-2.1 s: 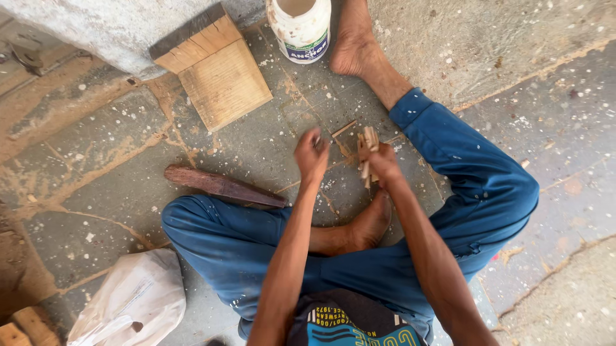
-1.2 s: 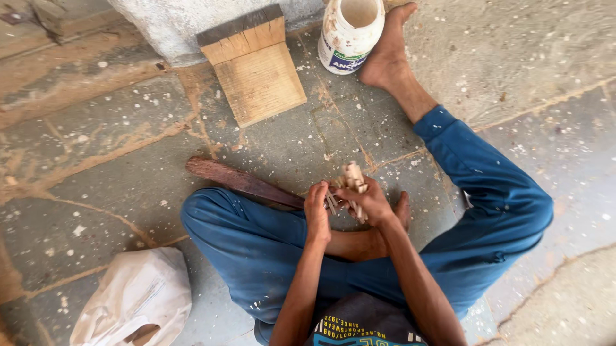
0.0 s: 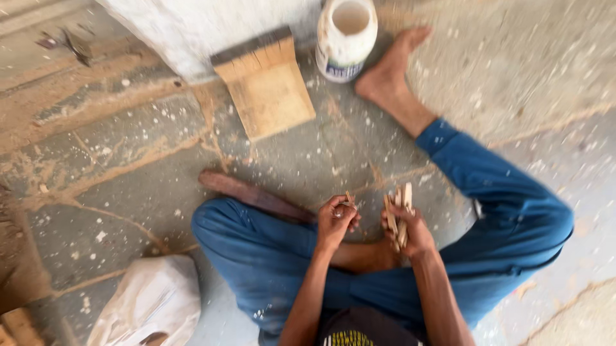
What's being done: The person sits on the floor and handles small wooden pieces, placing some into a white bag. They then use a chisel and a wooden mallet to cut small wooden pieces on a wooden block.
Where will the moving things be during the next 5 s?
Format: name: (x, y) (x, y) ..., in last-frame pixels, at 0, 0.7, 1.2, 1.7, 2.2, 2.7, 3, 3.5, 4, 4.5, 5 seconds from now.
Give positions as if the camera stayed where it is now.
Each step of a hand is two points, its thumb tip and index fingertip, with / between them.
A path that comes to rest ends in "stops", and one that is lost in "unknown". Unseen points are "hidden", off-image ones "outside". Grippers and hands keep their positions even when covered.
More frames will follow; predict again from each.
bundle of wooden dowels: (398, 215) (379, 219) (360, 215) (324, 221) (383, 184) outside outside hidden hidden hidden hidden
single wooden dowel: (348, 200) (345, 218) (189, 174) (160, 190) stops
dark wooden mallet: (255, 196) (255, 196) (255, 196) (255, 196) (255, 196) (255, 196) (255, 196) (255, 196) (255, 196) (350, 139) (346, 156)
white plastic bag of wood pieces: (149, 304) (149, 304) (149, 304) (149, 304) (149, 304) (149, 304) (149, 304) (149, 304) (149, 304) (149, 304) (137, 306)
left hand: (354, 209)/(356, 204) (337, 207)/(345, 211) (173, 163)/(177, 176) (295, 212)/(326, 205) (281, 218)/(293, 212) (264, 225)/(256, 221) (273, 221)/(263, 217) (277, 218)/(265, 213) (246, 250)/(238, 249) (200, 333)/(178, 320) outside/(165, 342)
right hand: (392, 206)/(387, 204) (370, 209)/(365, 207) (347, 208)/(347, 210) (325, 232)/(324, 214) (375, 200)/(383, 188) outside outside (370, 17)/outside (282, 190)/(285, 162) (371, 157)/(392, 145) (167, 327)/(181, 333)

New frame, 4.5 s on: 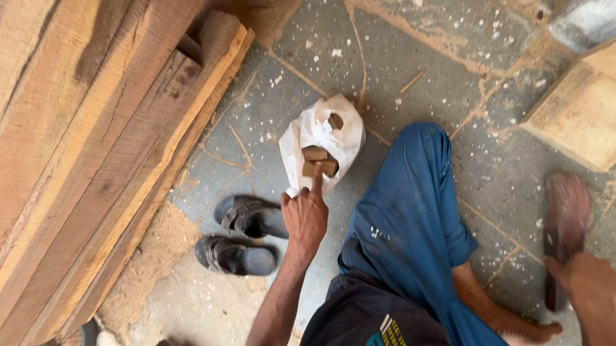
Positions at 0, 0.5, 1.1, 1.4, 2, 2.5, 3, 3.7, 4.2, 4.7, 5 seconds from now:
dark wooden mallet: (564, 231) (567, 246) stops
white plastic bag of wood pieces: (322, 144) (327, 139) (338, 149) (339, 153) (330, 152) (344, 144) (344, 144) (333, 138) (335, 138) (339, 137) (328, 144)
square wooden piece: hidden hidden hidden hidden (405, 200) (502, 212) (412, 205) hidden hidden (392, 191) (489, 213)
left hand: (312, 196)/(310, 172) (290, 161)/(298, 175) (298, 194)/(292, 167) (291, 193)/(298, 173) (282, 185)/(293, 184) (287, 180)/(262, 167) (306, 172)/(297, 123) (316, 148)/(312, 152) (325, 144)/(313, 147) (331, 168)/(336, 161) (309, 164)/(311, 159)
right hand: (538, 257)/(569, 274) (323, 173)/(322, 187) (352, 130)/(347, 133) (354, 154)/(351, 148) (417, 193)/(398, 196) (508, 224)/(521, 218) (422, 213)/(426, 201) (351, 156)/(346, 148) (359, 169)/(362, 164) (401, 197)/(399, 188) (498, 214)/(500, 207)

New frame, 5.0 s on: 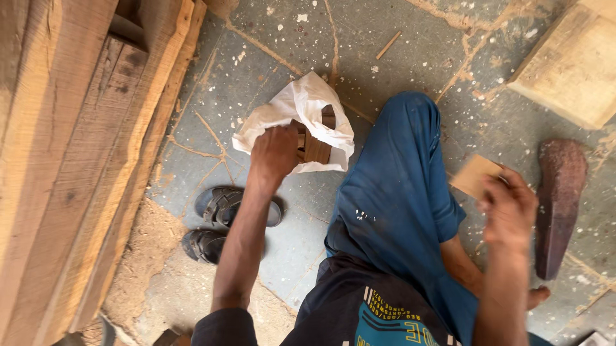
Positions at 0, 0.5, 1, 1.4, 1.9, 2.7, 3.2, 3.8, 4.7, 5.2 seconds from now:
square wooden piece: (476, 177) (469, 213) (474, 212) (480, 215) (505, 275) (477, 194) stops
square wooden piece: hidden hidden (296, 135) (382, 161) (464, 160) (283, 204) (275, 180) (275, 205) (278, 199) (277, 198)
left hand: (286, 145)/(288, 139) (303, 120)/(299, 114) (285, 147)/(282, 136) (373, 174)/(368, 153) (459, 155)/(468, 156) (274, 217)/(267, 200) (269, 159)/(262, 161) (280, 174)/(278, 150) (269, 187)/(279, 159) (256, 178)/(278, 158)
right hand: (485, 178)/(488, 170) (480, 214)/(480, 206) (485, 214)/(486, 207) (492, 219)/(494, 216) (514, 280)/(512, 275) (352, 199)/(347, 188) (311, 129)/(315, 114) (319, 111)/(313, 125) (298, 118)/(299, 111) (309, 128)/(308, 122)

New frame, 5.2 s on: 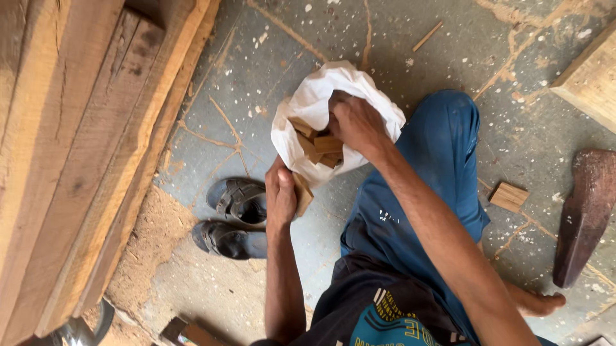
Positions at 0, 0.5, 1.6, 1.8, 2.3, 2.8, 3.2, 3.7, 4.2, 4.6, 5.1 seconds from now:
white plastic bag of wood pieces: (334, 120) (334, 130) (332, 132) (337, 137) (334, 136) (337, 137) (348, 136) (348, 135) (346, 133) (342, 131) (344, 126)
square wooden piece: (301, 195) (298, 216) (309, 222) (309, 228) (315, 229) (315, 232) (321, 229) (328, 225) (327, 223) (331, 223) hidden
left hand: (283, 175)/(299, 151) (276, 198)/(290, 168) (284, 215)/(304, 178) (288, 220)/(299, 178) (298, 220)/(310, 184) (295, 227)/(310, 180) (302, 226)/(317, 177) (312, 220)/(317, 172) (307, 218)/(317, 169) (315, 217)/(326, 170) (300, 204)/(310, 170)
right hand: (331, 118)/(330, 111) (331, 126)/(336, 120) (328, 166)/(321, 158) (331, 166)/(310, 156) (322, 169)/(319, 167) (333, 158)/(328, 148) (380, 131)/(375, 124) (355, 133)/(350, 129) (346, 149)/(352, 148) (357, 149)/(358, 134) (340, 151)/(334, 140)

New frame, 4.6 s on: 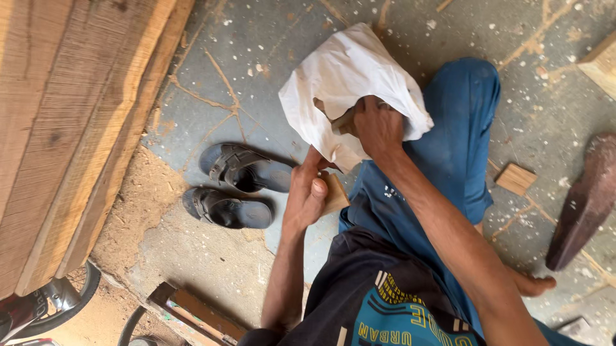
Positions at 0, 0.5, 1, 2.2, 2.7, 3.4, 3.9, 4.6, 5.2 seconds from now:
white plastic bag of wood pieces: (352, 94) (352, 91) hidden (336, 94) (336, 94) (336, 94) (336, 94) (336, 94) (341, 88)
square wooden piece: (333, 193) hidden hidden (402, 173) (489, 191) (489, 187) (544, 205) (538, 174) (534, 152)
left hand: (318, 185)/(330, 138) (302, 172)/(312, 137) (590, 281)/(591, 262) (403, 162)/(406, 160) (419, 199)/(423, 179) (341, 179)/(329, 159) (353, 161)/(352, 148) (429, 129)/(449, 101) (310, 145)/(308, 124)
right hand: (361, 120)/(363, 105) (344, 120)/(339, 109) outside (495, 212)/(506, 205) (482, 205)/(481, 200) (497, 191)/(505, 187) (536, 217)/outside (522, 203)/(543, 193) (337, 112)/(326, 107)

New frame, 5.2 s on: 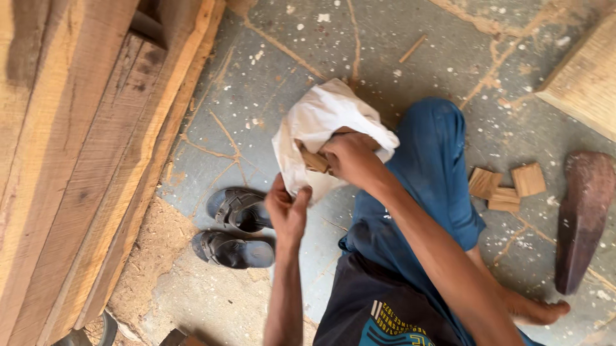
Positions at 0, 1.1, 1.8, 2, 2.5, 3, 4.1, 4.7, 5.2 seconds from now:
white plastic bag of wood pieces: (330, 136) (322, 141) (325, 140) (331, 145) (327, 137) (335, 143) (350, 149) (342, 151) (331, 117)
narrow pale wooden piece: hidden hidden hidden hidden hidden hidden (471, 194) (507, 174) (507, 174)
left hand: (306, 189)/(304, 171) (286, 200)/(263, 159) (250, 201)/(263, 146) (258, 207)/(271, 151) (279, 187)/(267, 134) (275, 186)/(276, 138) (303, 179)/(292, 137) (278, 185)/(247, 140) (268, 181)/(247, 129)
right hand: (330, 158)/(320, 154) (344, 170)/(341, 164) (312, 135)/(321, 136) (326, 155)/(341, 160) (350, 119)/(349, 107) (356, 128)/(357, 117) (507, 173)/(448, 168) (416, 174)/(404, 175) (323, 110)/(327, 97)

